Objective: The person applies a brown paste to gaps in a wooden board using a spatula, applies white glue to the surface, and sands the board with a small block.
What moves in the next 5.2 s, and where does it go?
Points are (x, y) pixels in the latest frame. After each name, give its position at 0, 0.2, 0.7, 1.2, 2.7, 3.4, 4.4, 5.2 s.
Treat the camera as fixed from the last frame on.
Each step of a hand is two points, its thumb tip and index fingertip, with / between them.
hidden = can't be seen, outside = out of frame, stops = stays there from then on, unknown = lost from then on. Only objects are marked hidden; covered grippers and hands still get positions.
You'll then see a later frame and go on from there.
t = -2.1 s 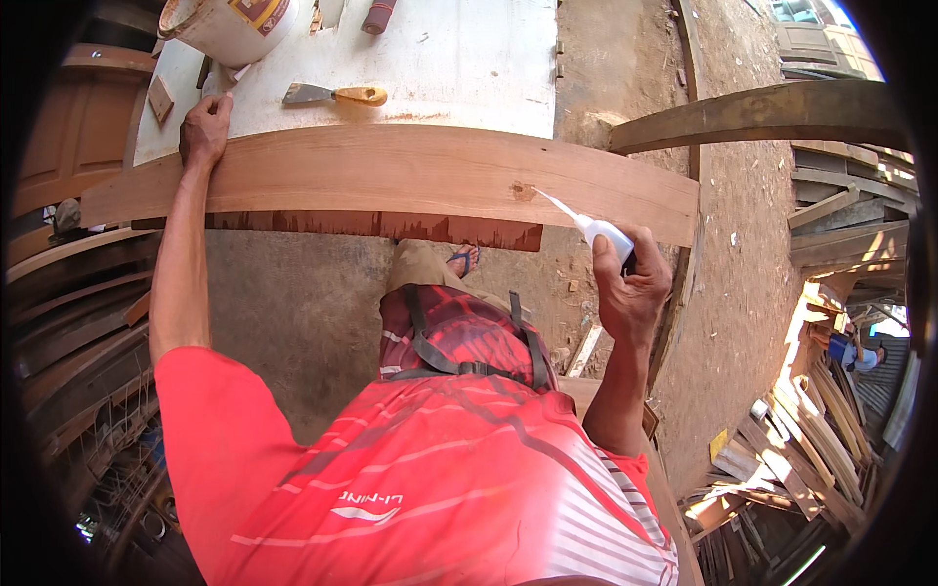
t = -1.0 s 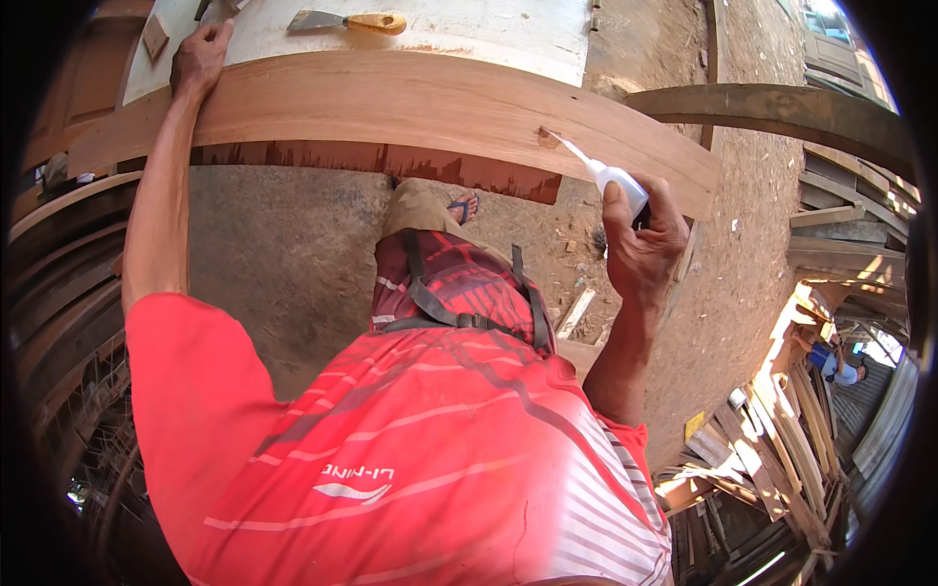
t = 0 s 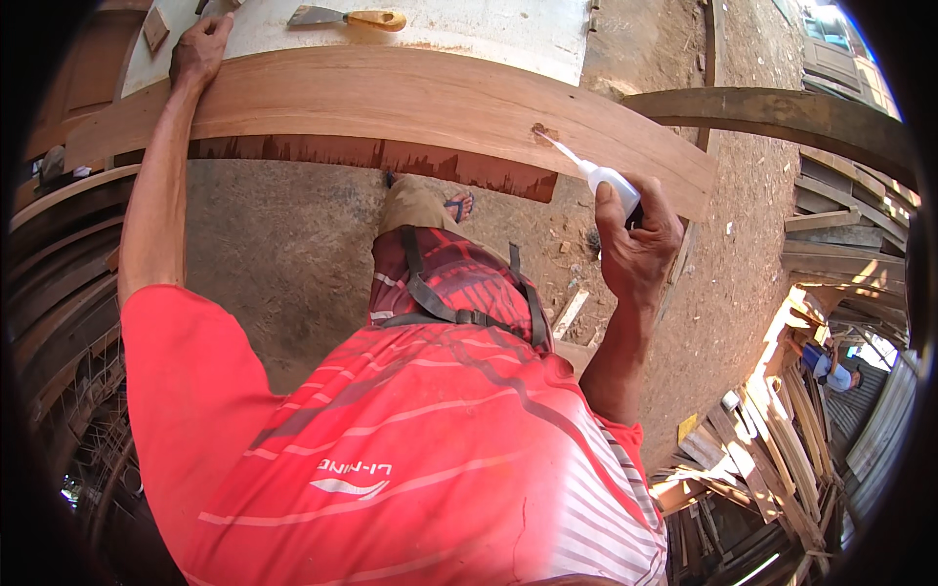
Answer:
right hand: (600, 188)/(609, 182) (604, 192)/(613, 184) (606, 197)/(615, 188) (605, 199)/(615, 191) (609, 197)/(618, 189) (610, 192)/(621, 187) (610, 191)/(618, 185) (619, 195)/(627, 192)

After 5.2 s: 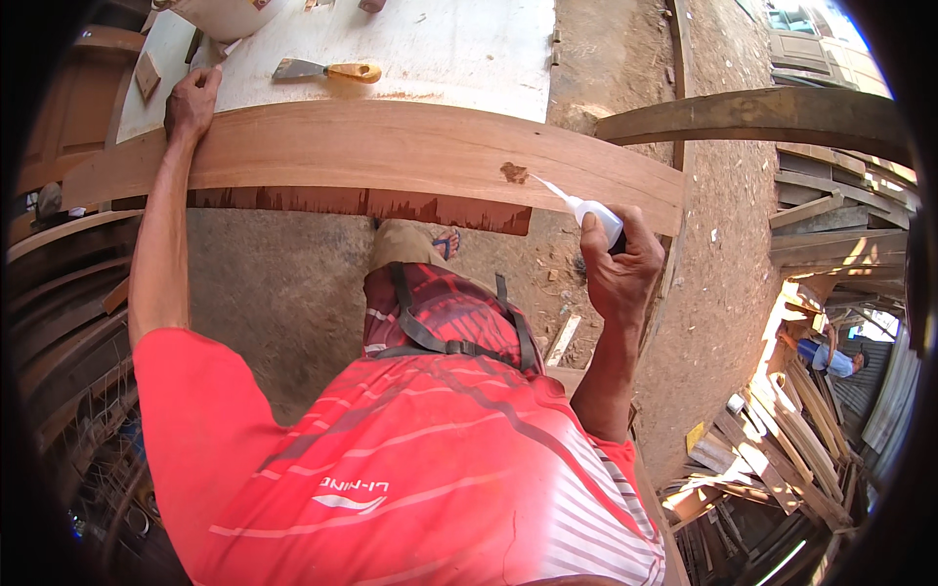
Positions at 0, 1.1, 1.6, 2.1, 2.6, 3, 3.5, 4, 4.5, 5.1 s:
white glue bottle with long nozzle: (596, 220) (591, 224) (595, 222) (588, 216) (587, 223) (591, 224) (579, 215) (600, 264) (661, 288) (663, 283)
right hand: (587, 219)/(595, 215) (580, 223)/(588, 218) (584, 220)/(591, 215) (578, 216)/(586, 211) (576, 222)/(585, 216) (577, 222)/(585, 216) (568, 214)/(577, 206) (602, 261)/(598, 256) (664, 287)/(657, 282) (666, 279)/(660, 277)

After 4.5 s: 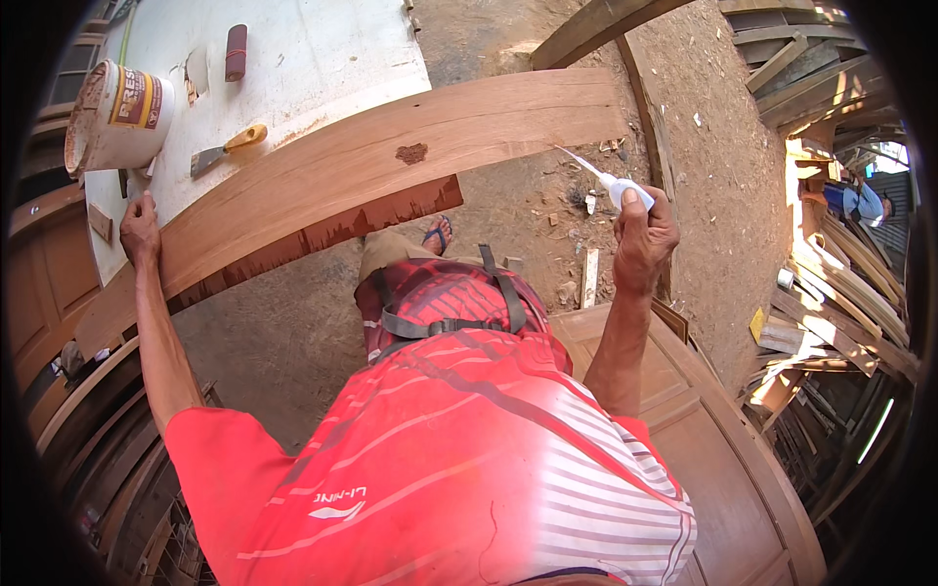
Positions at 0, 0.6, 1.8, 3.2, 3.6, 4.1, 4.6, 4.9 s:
white glue bottle with long nozzle: (627, 195) (626, 189) (627, 192) (626, 189) (631, 188) (526, 123) (320, 58) (324, 65)
left hand: (145, 192)/(149, 204) (145, 193)/(149, 205) (147, 191)/(150, 202) (146, 188)/(150, 200) (150, 187)/(151, 197) (163, 177)/(164, 182) (191, 289)/(142, 240) (174, 314)/(135, 256)
right hand: (630, 193)/(622, 191) (627, 184)/(623, 183) (627, 186)/(625, 183) (626, 183)/(624, 183) (639, 186)/(630, 184) (532, 139)/(525, 102) (318, 67)/(327, 56) (329, 76)/(338, 67)

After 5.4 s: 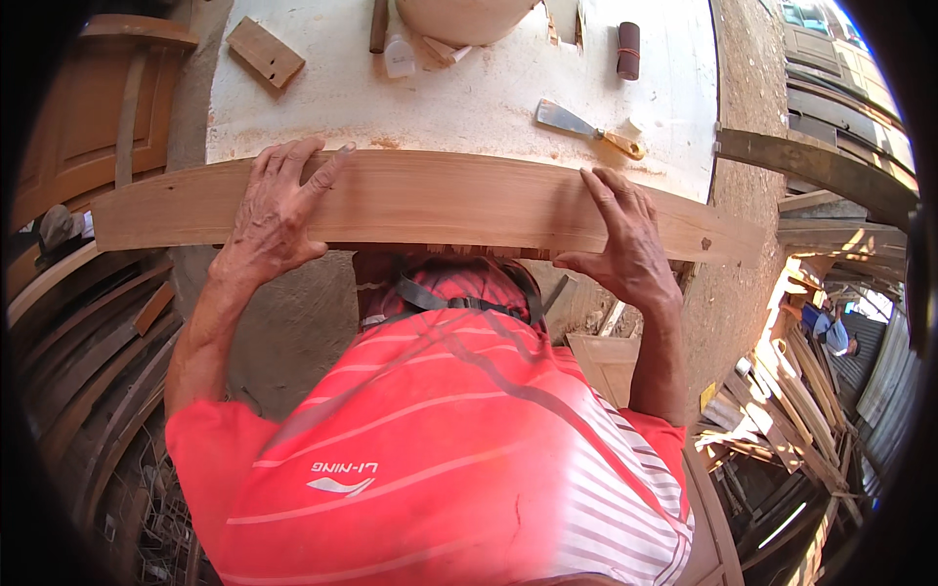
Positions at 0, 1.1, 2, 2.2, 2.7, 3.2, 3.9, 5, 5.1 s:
long wooden board: (447, 198) (450, 229) (404, 207) (401, 205) (419, 208) (422, 235) (411, 203) (367, 156) (370, 156)
left hand: (313, 236)/(352, 148) (303, 239)/(323, 183) (318, 244)/(340, 193) (328, 245)/(344, 198) (308, 243)/(285, 165) (299, 250)/(270, 188) (317, 214)/(287, 152) (408, 192)/(411, 144) (409, 192)/(412, 144)
right hand: (571, 253)/(594, 168) (552, 271)/(593, 200) (580, 243)/(604, 169) (583, 244)/(606, 200) (588, 252)/(613, 211) (581, 272)/(605, 212) (587, 239)/(618, 180) outside outside

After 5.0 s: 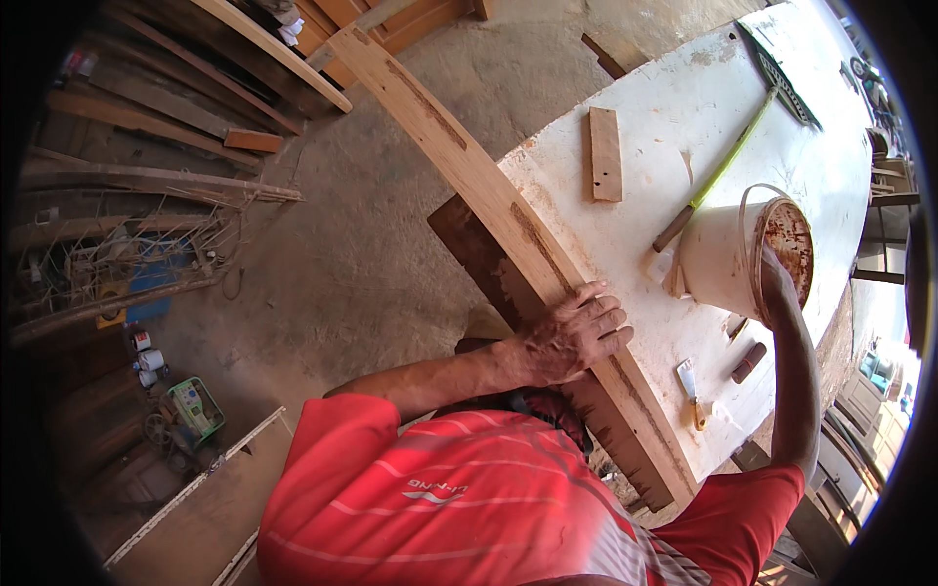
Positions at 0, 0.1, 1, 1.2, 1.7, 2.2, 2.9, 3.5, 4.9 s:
long wooden board: (535, 256) (534, 258) (627, 388) (630, 387) (631, 391) stops
left hand: (594, 349)/(628, 330) (594, 350)/(628, 330) (608, 416)/(649, 372) (621, 419)/(655, 371) (632, 419)/(657, 370) stops
right hand: (754, 244)/(742, 239) (755, 246)/(743, 236) (663, 437)/(664, 431) (642, 435)/(642, 427) (640, 430)/(641, 423) (637, 427)/(640, 420) (641, 427)/(642, 421) (639, 427)/(640, 423) (637, 441)/(643, 421)

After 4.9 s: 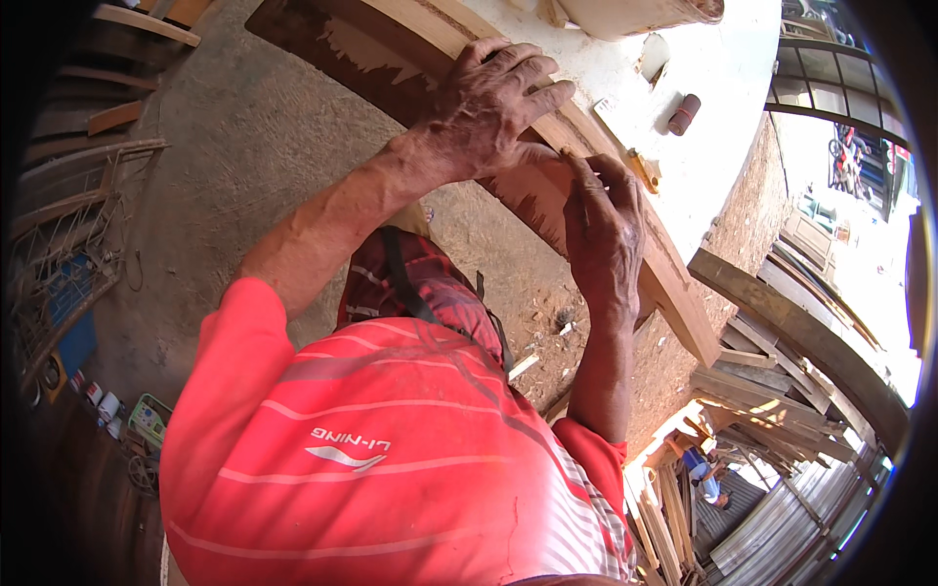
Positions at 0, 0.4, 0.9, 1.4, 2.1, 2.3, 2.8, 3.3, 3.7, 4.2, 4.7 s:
long wooden board: (545, 129) (545, 128) (544, 128) (542, 126) (533, 124) (535, 124) (539, 120) (526, 102) (522, 97) (520, 102) (537, 114)
left hand: (563, 158)/(569, 86) (562, 155)/(569, 86) (560, 160)/(567, 86) (557, 155)/(565, 83) (552, 152)/(567, 84) (546, 149)/(567, 85) (554, 151)/(567, 79) (550, 146)/(564, 78) (546, 153)/(564, 86) (521, 144)/(564, 94) (510, 139)/(572, 122)
right hand: (579, 195)/(573, 156) (578, 192)/(567, 150) (572, 209)/(567, 159) (573, 201)/(569, 144) (569, 205)/(561, 148) (570, 202)/(563, 147) (574, 205)/(582, 151) (562, 200)/(568, 142) (558, 202)/(571, 147) (545, 207)/(575, 156) (535, 212)/(583, 175)

